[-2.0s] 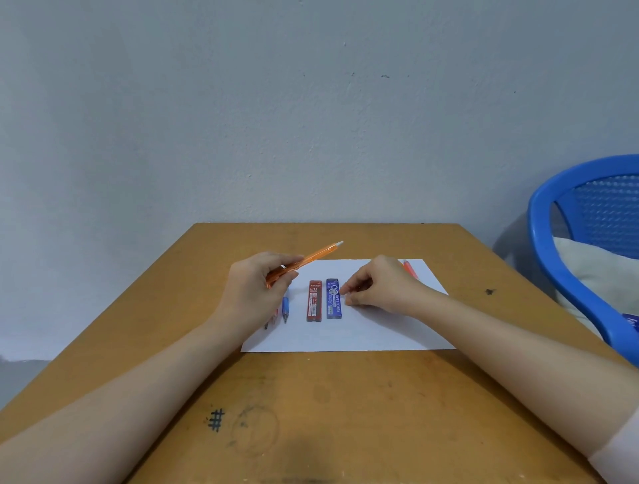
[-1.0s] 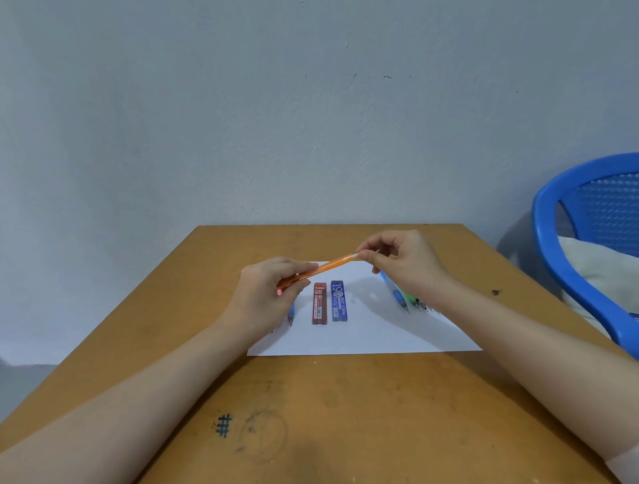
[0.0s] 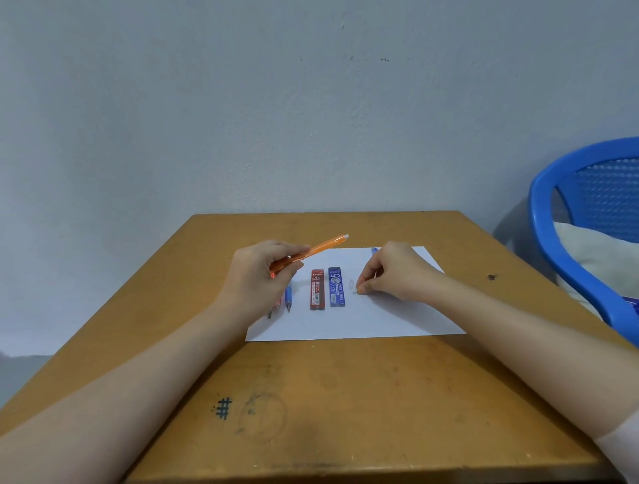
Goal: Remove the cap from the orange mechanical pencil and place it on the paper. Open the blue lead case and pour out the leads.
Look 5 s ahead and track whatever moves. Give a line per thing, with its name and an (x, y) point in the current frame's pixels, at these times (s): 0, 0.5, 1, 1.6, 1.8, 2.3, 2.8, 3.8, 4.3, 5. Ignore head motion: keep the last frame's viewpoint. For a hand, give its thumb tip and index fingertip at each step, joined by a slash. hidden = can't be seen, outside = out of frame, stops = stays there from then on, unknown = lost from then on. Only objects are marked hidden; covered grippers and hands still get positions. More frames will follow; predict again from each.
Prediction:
orange mechanical pencil: (309, 252) (316, 255) (332, 253) (377, 297) (377, 308) (373, 314) stops
blue lead case: (336, 286) (336, 286) (336, 286) (336, 286) (336, 286) (336, 286) (336, 286) (326, 271) (323, 244) (324, 249)
left hand: (297, 263)/(306, 245) (312, 270)/(320, 246) (331, 274)/(333, 252) (293, 271)/(278, 242) (290, 270)/(275, 243) (281, 265)/(269, 244) (279, 269)/(265, 250) (279, 267)/(265, 247) (321, 266)/(316, 237) (308, 263)/(308, 234)
right hand: (356, 287)/(355, 285) (350, 240)/(344, 224) (341, 236)/(346, 210) (359, 275)/(359, 267) (351, 281)/(356, 267) (354, 265)/(353, 257) (322, 296)/(317, 252) (315, 273)/(312, 237) (341, 236)/(341, 226) (351, 260)/(349, 232)

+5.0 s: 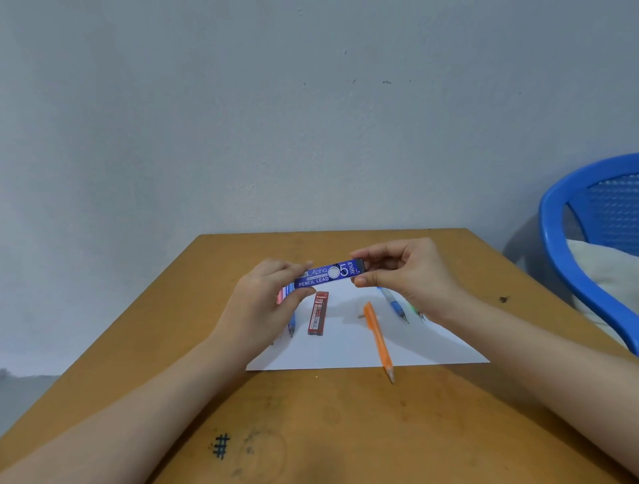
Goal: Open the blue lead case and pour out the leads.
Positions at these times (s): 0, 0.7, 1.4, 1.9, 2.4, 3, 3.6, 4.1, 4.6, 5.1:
blue lead case: (327, 273) (325, 282) (349, 270) (349, 279) (351, 273) (352, 274) (356, 282) (355, 282) (358, 277) (356, 283)
left hand: (311, 288)/(311, 258) (307, 292)/(310, 263) (343, 305)/(343, 286) (290, 258)/(333, 283) (277, 252)/(333, 277) (276, 252)/(331, 278) (274, 253)/(329, 277) (281, 258)/(328, 282) (321, 298)/(317, 265) (310, 278)/(306, 265)
right hand: (355, 285)/(352, 256) (367, 282)/(350, 268) (353, 270)/(342, 257) (362, 282)/(337, 259) (365, 264)/(338, 250) (372, 257)/(339, 253) (369, 257)/(340, 255) (356, 281)/(337, 263) (354, 281)/(352, 264) (344, 291)/(346, 266)

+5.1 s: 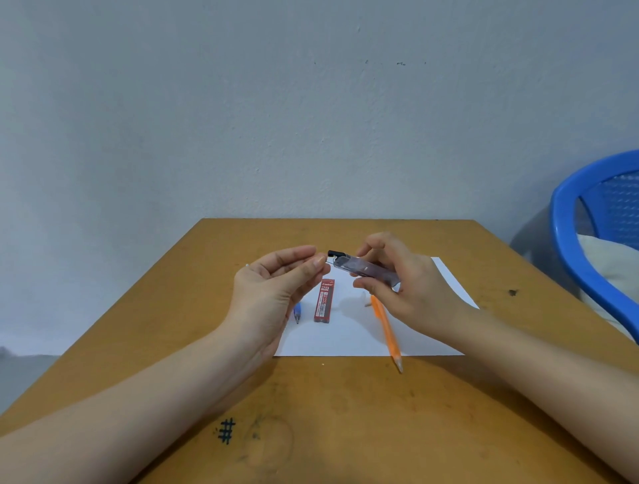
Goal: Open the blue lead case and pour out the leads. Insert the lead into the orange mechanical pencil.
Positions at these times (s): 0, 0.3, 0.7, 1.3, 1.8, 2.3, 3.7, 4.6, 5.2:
blue lead case: (367, 270) (369, 269) (372, 267) (376, 248) (378, 258) (359, 256) (334, 301) stops
thin pencil lead: (329, 262) (324, 257) (306, 249) (298, 278) (296, 276) (291, 276) (294, 277) (303, 281) (309, 275)
left hand: (321, 263)/(316, 251) (308, 253)/(304, 241) (282, 235)/(280, 227) (285, 241)/(285, 235) (284, 243)/(284, 236) (283, 243)/(282, 237) (287, 247)/(287, 241) (294, 253)/(294, 244) (293, 254)/(295, 245)
right hand: (354, 278)/(357, 253) (358, 278)/(351, 248) (358, 275)/(353, 247) (366, 255)/(368, 206) (370, 253)/(359, 219) (357, 251)/(344, 223) (326, 289)/(325, 275) (360, 286)/(354, 265) (375, 312)/(374, 271)

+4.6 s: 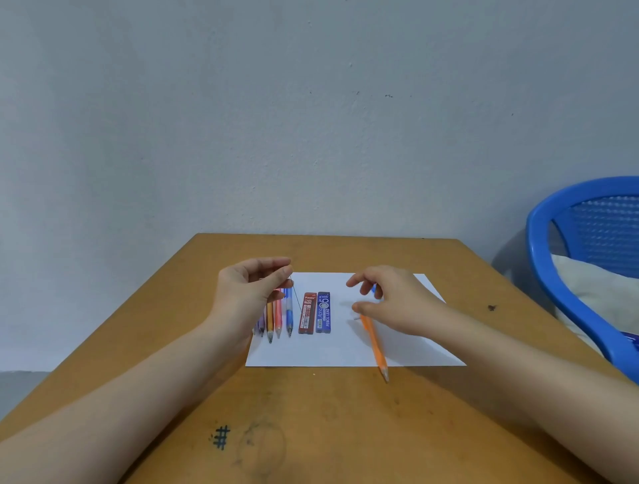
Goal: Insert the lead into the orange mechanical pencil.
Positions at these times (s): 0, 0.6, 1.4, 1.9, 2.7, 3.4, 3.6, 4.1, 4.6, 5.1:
orange mechanical pencil: (375, 343) (382, 338) (365, 302) stops
thin pencil lead: (296, 294) (301, 289) (304, 270) stops
left hand: (288, 268)/(288, 260) (287, 269)/(289, 261) (274, 253)/(273, 244) (280, 256)/(279, 248) stops
right hand: (349, 300)/(344, 280) (363, 325)/(363, 286) (355, 300)/(339, 284) (350, 301)/(336, 284) (351, 302)/(337, 285) (351, 303)/(338, 285) (351, 303)/(338, 285) (353, 303)/(338, 285) (353, 303)/(340, 284) (355, 303)/(341, 281)

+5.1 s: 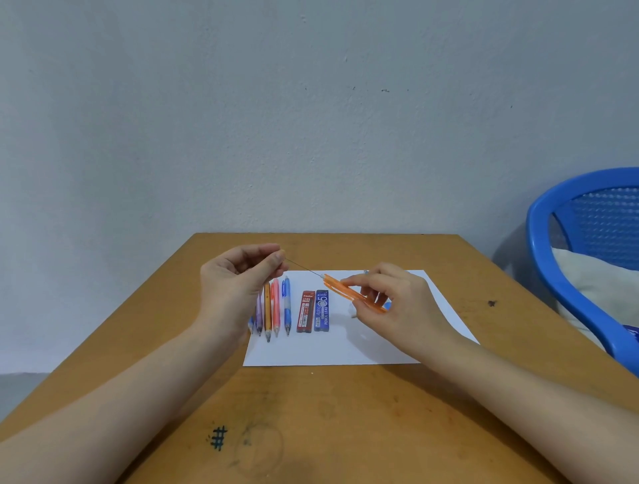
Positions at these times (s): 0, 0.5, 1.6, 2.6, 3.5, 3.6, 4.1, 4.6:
orange mechanical pencil: (360, 299) (360, 297) (341, 313) (294, 278) (304, 310) (301, 311) stops
small white pencil eraser: (353, 316) (353, 316) hidden (354, 316) (342, 299) (340, 301) stops
left hand: (280, 253)/(279, 248) (281, 254)/(279, 247) (324, 283)/(320, 253) (308, 270)/(313, 259) (327, 307)/(333, 297) (327, 307)/(332, 301) (331, 318)/(333, 308) (332, 321)/(328, 315)
right hand: (353, 301)/(339, 278) (351, 298)/(341, 278) (328, 322)/(328, 283) (353, 306)/(352, 309) (349, 290)/(346, 295) (348, 291)/(347, 296) (348, 292)/(346, 296) (343, 300)/(341, 304)

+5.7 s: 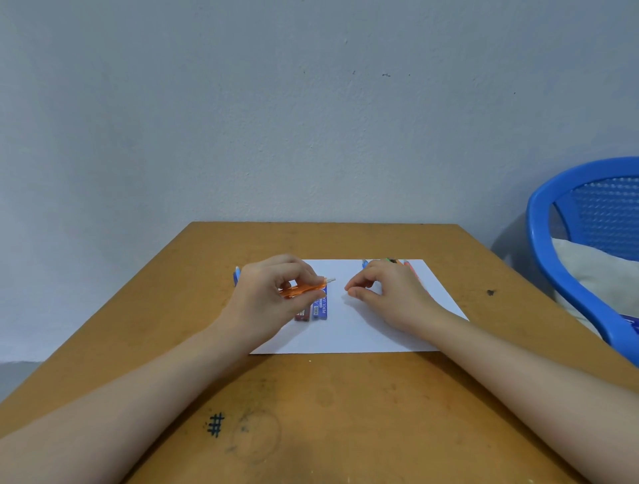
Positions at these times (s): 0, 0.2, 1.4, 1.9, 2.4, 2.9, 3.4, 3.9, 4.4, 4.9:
orange mechanical pencil: (294, 291) (293, 291) (297, 293) (300, 295) (321, 283) (346, 277) (390, 284) (399, 291) stops
clear pencil cap: (347, 290) (344, 284) (339, 281) (338, 283) (359, 264) (383, 251) (419, 239) (430, 250) stops
left hand: (320, 294)/(318, 286) (320, 293)/(318, 285) (327, 294)/(324, 287) (325, 295)/(329, 289) (325, 291)/(336, 273) (320, 297)/(335, 283) (342, 288)/(370, 330) (349, 294)/(385, 355) stops
right hand: (350, 286)/(344, 289) (350, 282)/(341, 282) (344, 280)/(338, 272) (342, 282)/(336, 274) (349, 272)/(345, 264) (367, 257)/(354, 250) (418, 227)/(410, 262) (418, 238)/(425, 273) stops

